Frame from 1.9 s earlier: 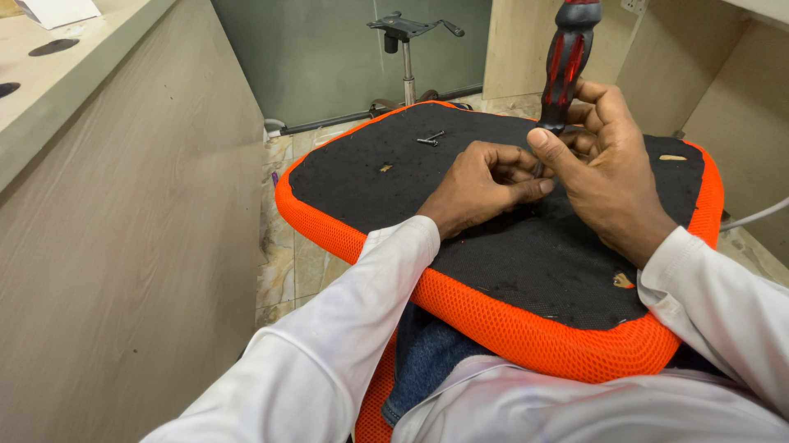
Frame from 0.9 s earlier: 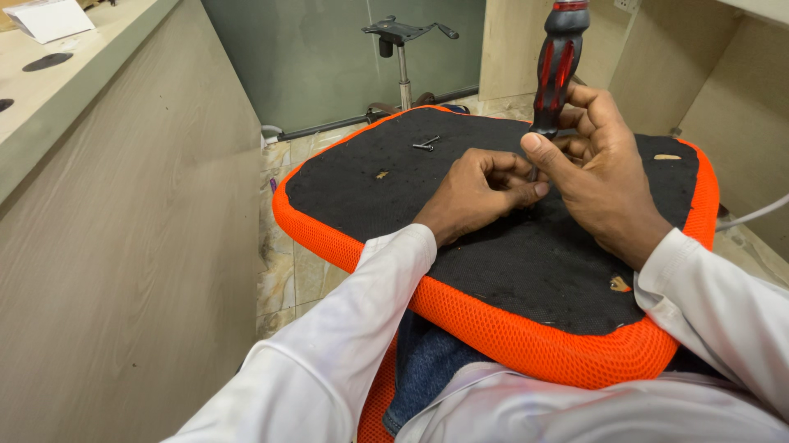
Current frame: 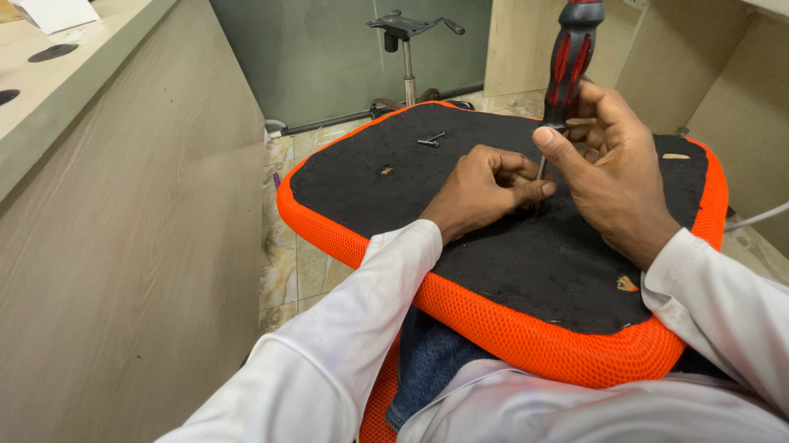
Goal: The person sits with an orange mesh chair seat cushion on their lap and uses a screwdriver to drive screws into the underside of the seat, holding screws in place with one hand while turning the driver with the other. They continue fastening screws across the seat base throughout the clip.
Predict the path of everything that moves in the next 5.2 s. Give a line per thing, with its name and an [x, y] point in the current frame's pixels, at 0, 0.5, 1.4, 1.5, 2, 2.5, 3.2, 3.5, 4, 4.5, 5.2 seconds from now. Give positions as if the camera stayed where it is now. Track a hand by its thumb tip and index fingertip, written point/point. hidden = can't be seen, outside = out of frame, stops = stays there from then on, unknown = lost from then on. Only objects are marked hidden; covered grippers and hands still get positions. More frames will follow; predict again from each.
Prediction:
red and black screwdriver: [565, 81] [563, 84] [554, 83] [550, 83] [562, 89] [564, 86] [576, 93] [570, 82] [569, 81] [561, 87] [561, 85]
left hand: [553, 192]/[542, 189] [555, 201]/[528, 198] [550, 190]/[549, 177] [551, 192]/[546, 182] [555, 197]/[546, 188] [557, 201]/[531, 198] [553, 204]/[536, 197] [551, 184]/[551, 178] [551, 186]/[547, 181] [553, 198]/[529, 195] [551, 185]/[551, 185]
right hand: [542, 138]/[562, 90] [538, 139]/[571, 85] [548, 133]/[563, 84] [539, 136]/[564, 83] [542, 136]/[580, 85] [551, 128]/[561, 92] [535, 143]/[557, 93] [544, 132]/[565, 91] [543, 134]/[569, 82] [534, 140]/[567, 86] [537, 143]/[574, 87]

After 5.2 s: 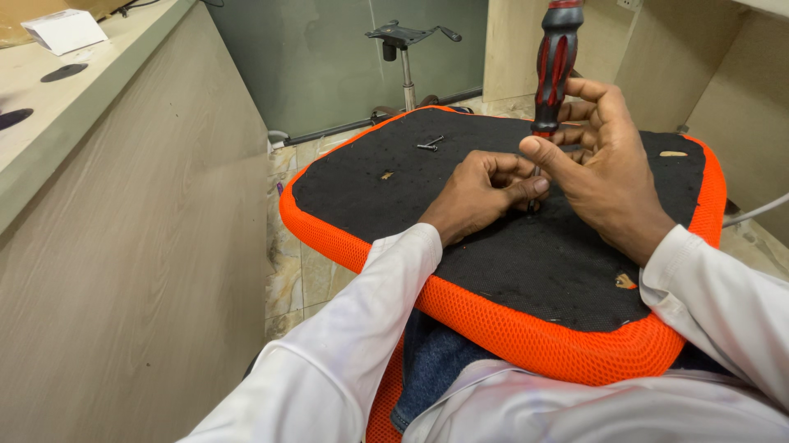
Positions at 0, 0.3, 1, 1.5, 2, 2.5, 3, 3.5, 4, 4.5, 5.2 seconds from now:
red and black screwdriver: [551, 86] [549, 85] [563, 84] [576, 87] [543, 84] [564, 91] [549, 88] [536, 85] [549, 87] [564, 91] [546, 86]
left hand: [546, 184]/[546, 185] [543, 183]/[549, 175] [549, 193]/[550, 181] [543, 195]/[541, 180] [547, 185]/[550, 177] [549, 198]/[528, 193] [547, 195]/[538, 186] [545, 190]/[534, 186] [545, 188]/[542, 188] [546, 191]/[540, 188] [546, 184]/[550, 177]
right hand: [529, 144]/[564, 87] [548, 134]/[550, 90] [536, 134]/[550, 93] [541, 128]/[554, 87] [538, 136]/[550, 85] [527, 142]/[551, 95] [526, 146]/[536, 99] [532, 140]/[554, 84] [536, 137]/[552, 86] [531, 137]/[535, 97] [544, 131]/[555, 87]

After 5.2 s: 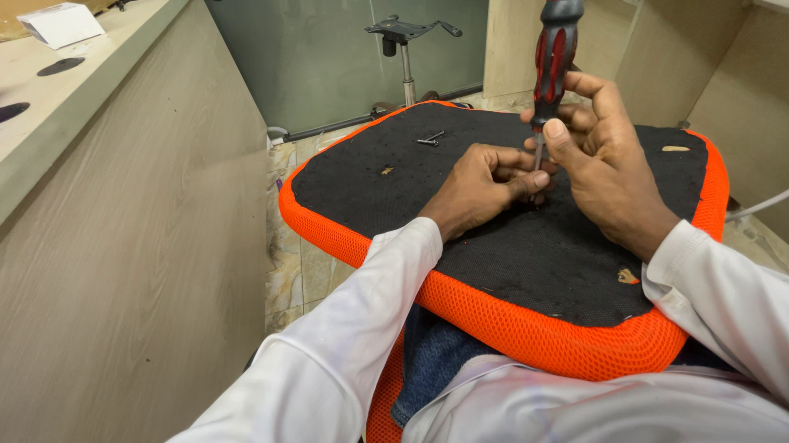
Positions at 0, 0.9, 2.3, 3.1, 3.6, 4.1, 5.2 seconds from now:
left hand: [549, 179]/[553, 172] [552, 187]/[526, 192] [550, 187]/[534, 194] [548, 174]/[554, 179] [544, 170]/[551, 165] [554, 175]/[545, 174] [550, 172]/[556, 174]
right hand: [547, 125]/[558, 80] [532, 121]/[534, 86] [527, 139]/[528, 107] [544, 126]/[562, 71] [558, 116]/[571, 58] [548, 122]/[567, 60] [531, 135]/[554, 73]

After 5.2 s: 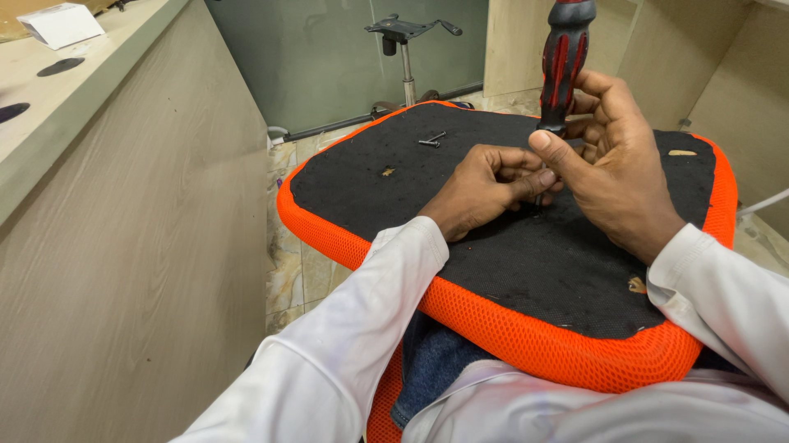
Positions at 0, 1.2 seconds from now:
right hand: [536, 138]/[560, 74] [538, 146]/[576, 75]

